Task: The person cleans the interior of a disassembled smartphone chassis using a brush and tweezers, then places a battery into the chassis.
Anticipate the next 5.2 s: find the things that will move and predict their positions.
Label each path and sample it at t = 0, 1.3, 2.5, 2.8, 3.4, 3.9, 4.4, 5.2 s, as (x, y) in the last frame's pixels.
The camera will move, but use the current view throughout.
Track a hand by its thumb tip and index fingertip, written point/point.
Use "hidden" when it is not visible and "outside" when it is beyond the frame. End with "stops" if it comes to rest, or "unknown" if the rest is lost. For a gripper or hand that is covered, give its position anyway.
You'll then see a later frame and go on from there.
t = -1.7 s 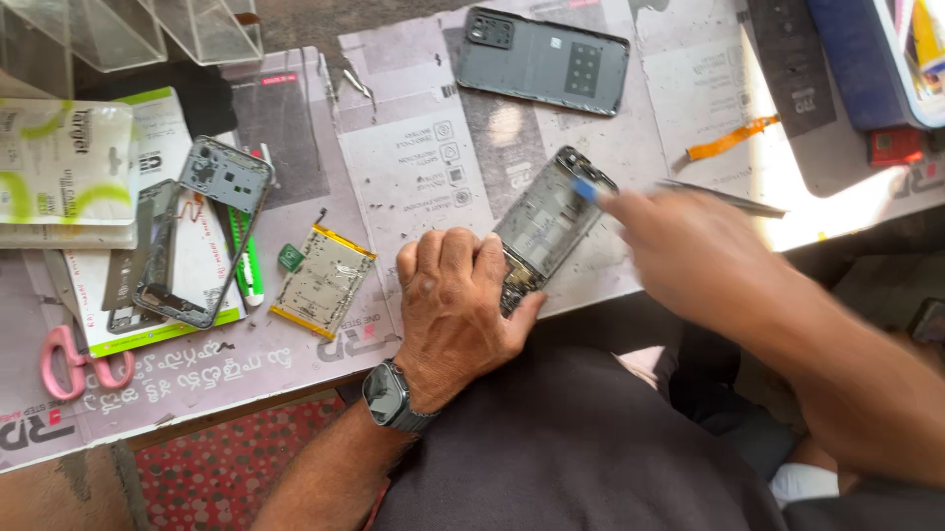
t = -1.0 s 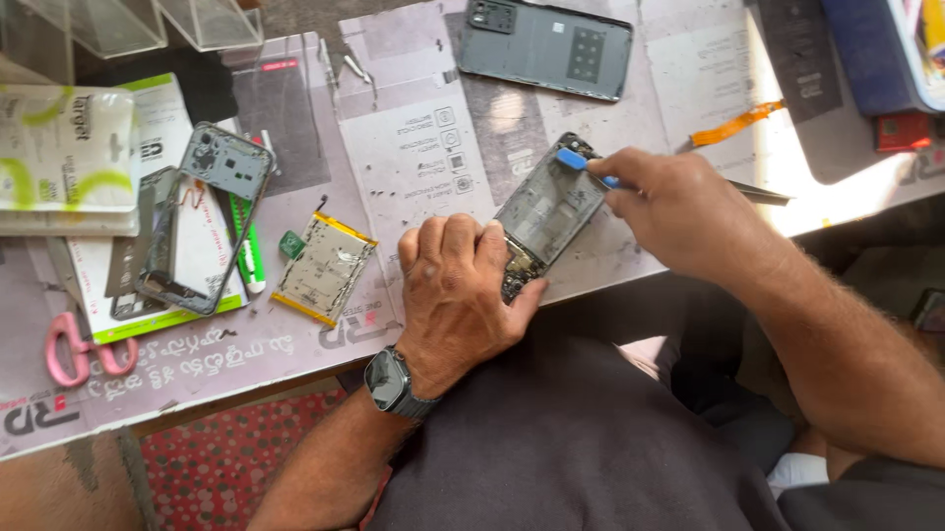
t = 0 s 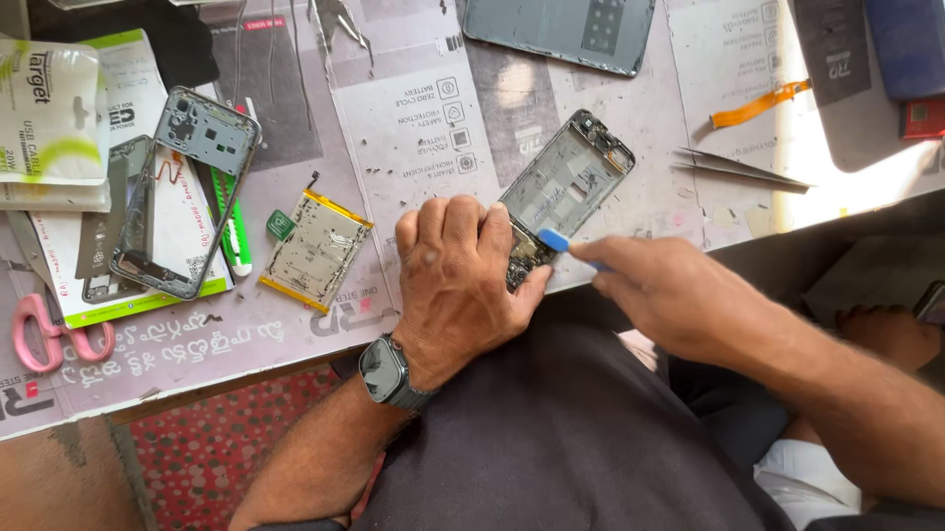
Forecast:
blue toothbrush: (602, 265) (784, 85) stops
metal tweezers: (743, 170) (607, 233) (612, 193) (613, 183) (622, 173) (618, 176) (621, 175) (626, 174)
left hand: (543, 273)/(499, 219) (543, 270)/(501, 203) stops
right hand: (618, 258)/(611, 235) (651, 243)/(634, 232) (645, 195)/(632, 192) (647, 192)/(635, 194) (649, 194)/(638, 195) (643, 193)/(637, 194) (647, 193)/(638, 191) (649, 202)/(635, 196)

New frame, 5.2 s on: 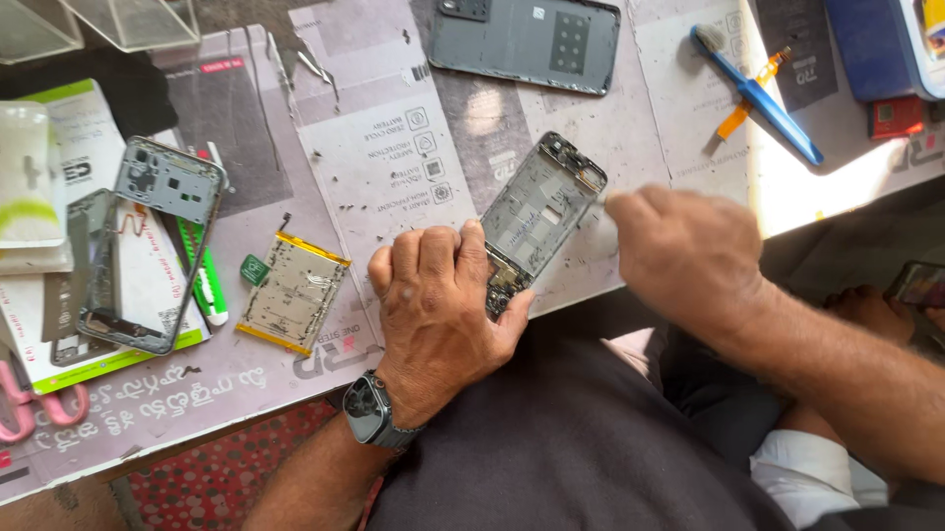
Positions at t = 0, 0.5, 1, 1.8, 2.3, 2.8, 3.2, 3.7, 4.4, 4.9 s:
metal tweezers: (600, 202) (598, 201) (598, 206) (598, 214) (594, 221) (617, 197) (579, 212) (662, 269) (605, 243) (570, 227)
right hand: (626, 220)/(611, 215) (616, 218)/(611, 215) (618, 215)/(615, 219) (623, 215)/(615, 218) (627, 219)/(620, 221) (604, 207)/(607, 188) (582, 207)/(575, 197) (627, 266)/(643, 249) (593, 264)/(572, 201) (590, 233)/(587, 217)

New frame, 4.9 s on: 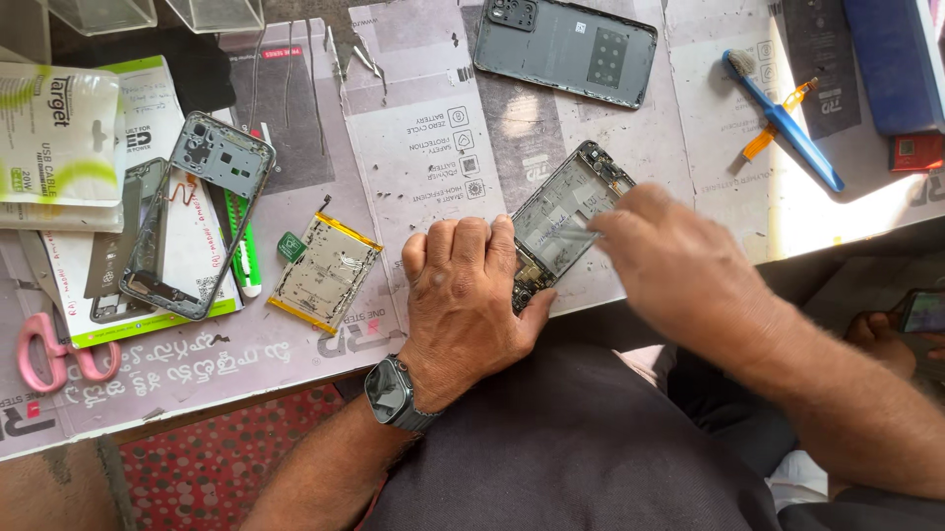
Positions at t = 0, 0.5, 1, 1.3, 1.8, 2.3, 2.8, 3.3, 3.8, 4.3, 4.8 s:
metal tweezers: (591, 229) (590, 216) (557, 245) (570, 227) (592, 196) (574, 221) (557, 244) (562, 240) (568, 235) (573, 230) hidden
right hand: (610, 235)/(608, 221) (599, 235)/(598, 236) (597, 250)/(588, 245) (596, 240)/(593, 244) (602, 234)/(593, 236) (602, 223)/(601, 233) (604, 244)/(595, 241) (604, 231)/(603, 238) (613, 221)/(622, 238) (615, 226)/(615, 235) (612, 237)/(606, 238)

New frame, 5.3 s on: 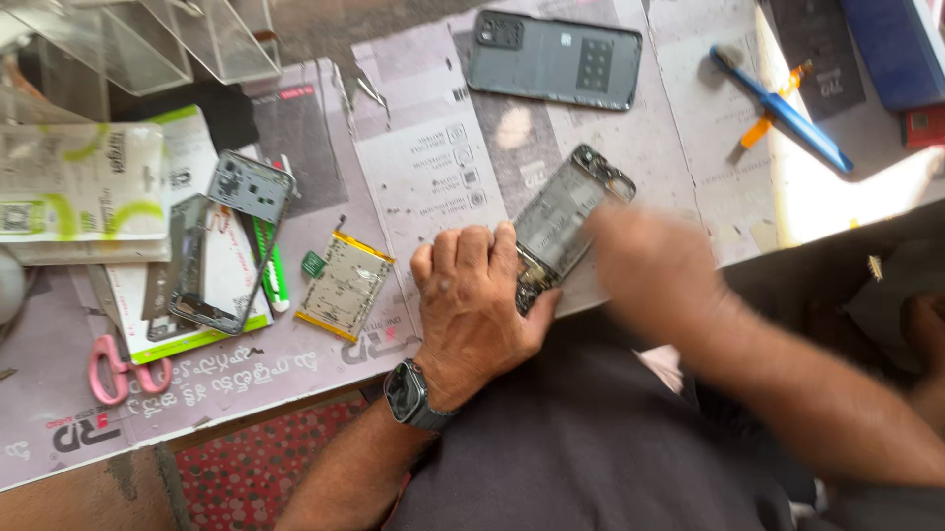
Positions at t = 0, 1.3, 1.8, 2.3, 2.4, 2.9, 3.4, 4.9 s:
blue toothbrush: (780, 109) (683, 170) (583, 252) (617, 194) (689, 158) (765, 111) (749, 128) (752, 135)
metal tweezers: hidden (666, 167) (666, 167) (666, 167) (666, 167) (666, 167) (666, 167) (717, 221)
left hand: (553, 294)/(506, 223) (547, 293)/(502, 229) (550, 292)/(500, 225) (553, 295)/(504, 229) (555, 299)/(508, 233) (556, 308)/(500, 255) (550, 309)/(495, 267) (529, 258)/(512, 223)
right hand: (594, 221)/(601, 230) (717, 183)/(725, 167) (656, 245)/(621, 226) (656, 203)/(635, 187) (717, 190)/(708, 166) (789, 131)/(791, 121) (771, 142)/(779, 131) (743, 268)/(728, 243)

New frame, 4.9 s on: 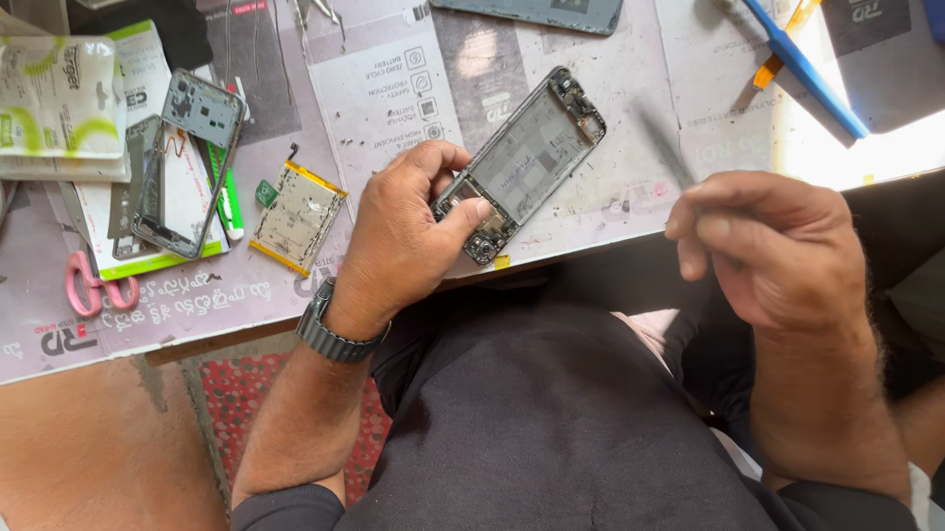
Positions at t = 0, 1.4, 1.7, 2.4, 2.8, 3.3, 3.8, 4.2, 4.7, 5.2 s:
metal tweezers: (682, 174) (598, 230) (648, 235) (588, 222) (593, 209) (606, 189) (612, 194) (597, 207) (607, 188) (647, 172)
left hand: (478, 208)/(464, 169) (497, 223)/(496, 191) (493, 212)/(482, 190) (491, 206)/(484, 192) (492, 207)/(485, 193) (493, 209)/(485, 196) (491, 207)/(485, 195) (495, 200)/(486, 196) stops
right hand: (708, 232)/(694, 201) (567, 220)/(575, 203) (577, 221)/(591, 200) (535, 199)/(544, 192) (541, 191)/(549, 185) (557, 182)/(557, 171) (555, 185)/(560, 171) (549, 181)/(554, 174) (552, 174)/(557, 166) (563, 161)/(563, 154)

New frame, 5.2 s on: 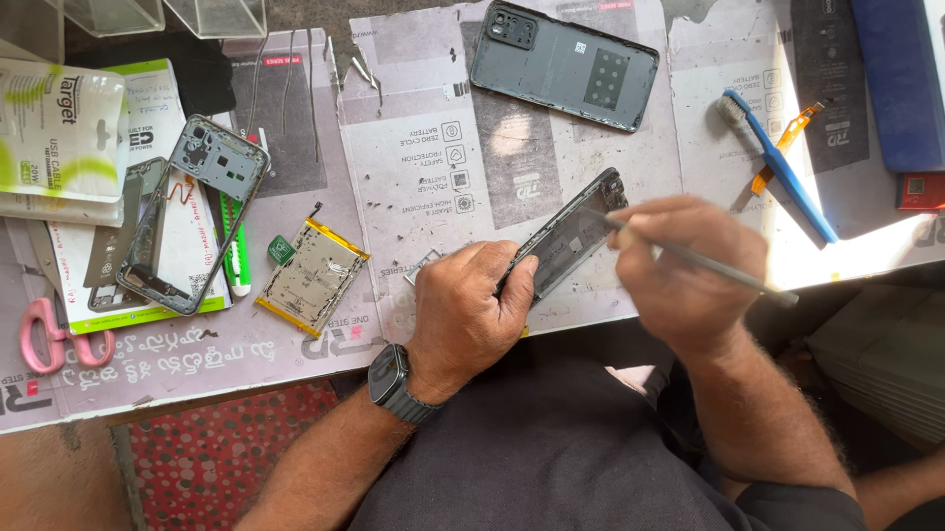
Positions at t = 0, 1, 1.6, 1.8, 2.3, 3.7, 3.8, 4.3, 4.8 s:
metal tweezers: (697, 260) (664, 266) (654, 265) (661, 260) (676, 243) (668, 255) (676, 247) (730, 250) (569, 270)
right hand: (609, 234)/(615, 230) (606, 244)/(617, 238) (598, 244)/(610, 236) (604, 240)/(614, 236) (623, 226)/(629, 224) (619, 227)/(623, 229) (622, 227)/(626, 229) (659, 235)/(660, 229) (567, 237)/(559, 219)

